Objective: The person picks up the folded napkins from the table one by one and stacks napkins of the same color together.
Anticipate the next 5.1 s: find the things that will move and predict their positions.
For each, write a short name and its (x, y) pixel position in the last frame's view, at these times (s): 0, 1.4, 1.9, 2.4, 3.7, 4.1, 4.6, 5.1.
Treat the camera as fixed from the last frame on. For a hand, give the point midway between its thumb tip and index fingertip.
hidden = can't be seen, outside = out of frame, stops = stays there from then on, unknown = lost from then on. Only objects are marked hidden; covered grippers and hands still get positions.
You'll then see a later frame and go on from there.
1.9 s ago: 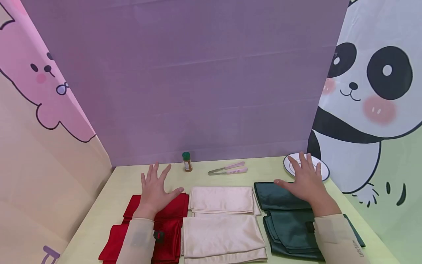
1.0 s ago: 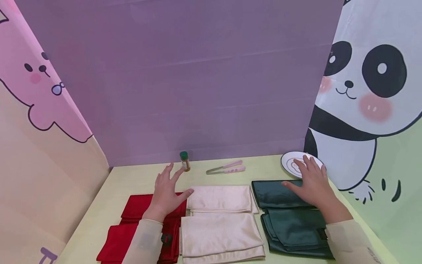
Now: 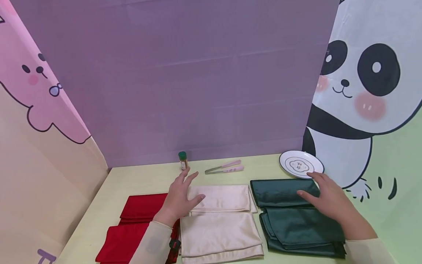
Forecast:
left hand: (209, 182) (229, 196) (239, 201) (255, 205) (277, 213) (277, 215) (276, 218) (273, 219)
right hand: (307, 181) (320, 192) (323, 195) (325, 199) (335, 211) (337, 215) (337, 210) (335, 203)

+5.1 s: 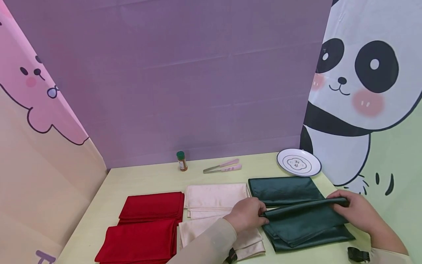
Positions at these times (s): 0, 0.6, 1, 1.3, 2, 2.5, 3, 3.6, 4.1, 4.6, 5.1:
dark green folded napkin: (305, 224) (305, 219) (304, 215) (303, 213) (302, 209) (299, 201) (294, 196) (289, 191) stops
left hand: (271, 217) (274, 207) (273, 202) (273, 200) (273, 192) (270, 186) (267, 182) (264, 179) (266, 179) (269, 182) (268, 185)
right hand: (332, 200) (334, 198) (334, 196) (334, 193) (333, 187) (331, 181) (325, 174) (319, 170) (317, 177) (320, 177) (319, 183)

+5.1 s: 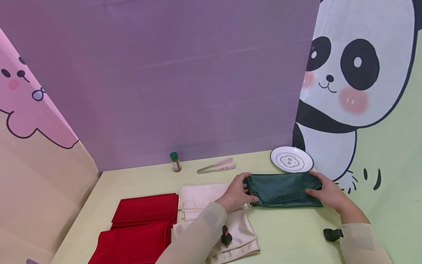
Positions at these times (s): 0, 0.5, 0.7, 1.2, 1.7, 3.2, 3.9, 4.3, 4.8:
left hand: (262, 184) (263, 186) (264, 188) (264, 192) (265, 192) (260, 183) (250, 185) (236, 184) (221, 190)
right hand: (311, 179) (312, 184) (313, 184) (314, 184) (314, 184) (301, 174) (285, 174) (276, 176) (268, 179)

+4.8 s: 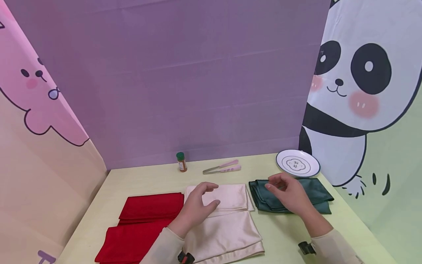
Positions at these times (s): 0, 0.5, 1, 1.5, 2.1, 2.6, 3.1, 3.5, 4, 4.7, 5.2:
left hand: (226, 191) (216, 197) (207, 200) (199, 204) (196, 208) (198, 212) (200, 216) (201, 220) (202, 225) (202, 218) (201, 215)
right hand: (273, 181) (263, 185) (257, 191) (249, 198) (250, 202) (250, 207) (250, 208) (250, 208) (250, 208) (251, 210) (251, 213)

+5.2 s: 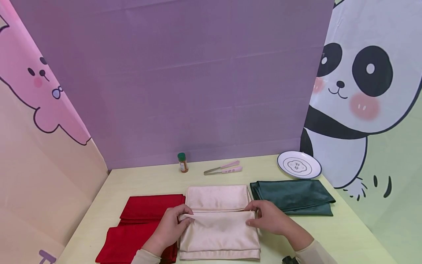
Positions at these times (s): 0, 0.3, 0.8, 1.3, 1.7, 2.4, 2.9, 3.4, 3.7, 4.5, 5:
cream folded napkin: (220, 235) (220, 234) (222, 229) (224, 226) (226, 223) (226, 225) (223, 221) (222, 219) (223, 217) (223, 213) (222, 205)
left hand: (202, 215) (202, 214) (202, 211) (203, 212) (200, 216) (204, 218) (204, 217) (202, 214) (202, 214) (203, 206) (201, 201)
right hand: (252, 214) (255, 214) (254, 207) (257, 198) (259, 200) (255, 201) (254, 201) (254, 200) (255, 199) (256, 194) (256, 186)

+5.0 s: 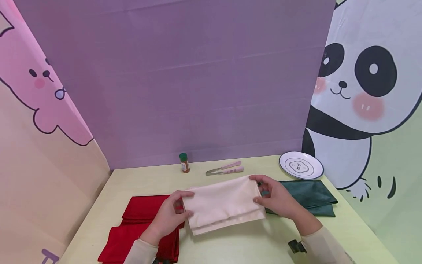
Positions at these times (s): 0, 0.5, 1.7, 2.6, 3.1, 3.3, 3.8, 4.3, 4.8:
cream folded napkin: (224, 205) (221, 194) (217, 181) (216, 182) (216, 182) (215, 184) (217, 188) (217, 190) (219, 194)
left hand: (202, 201) (199, 190) (196, 175) (196, 177) (195, 176) (196, 178) (198, 182) (198, 182) (201, 187)
right hand: (257, 186) (256, 179) (253, 168) (251, 171) (250, 172) (249, 174) (249, 177) (249, 178) (251, 182)

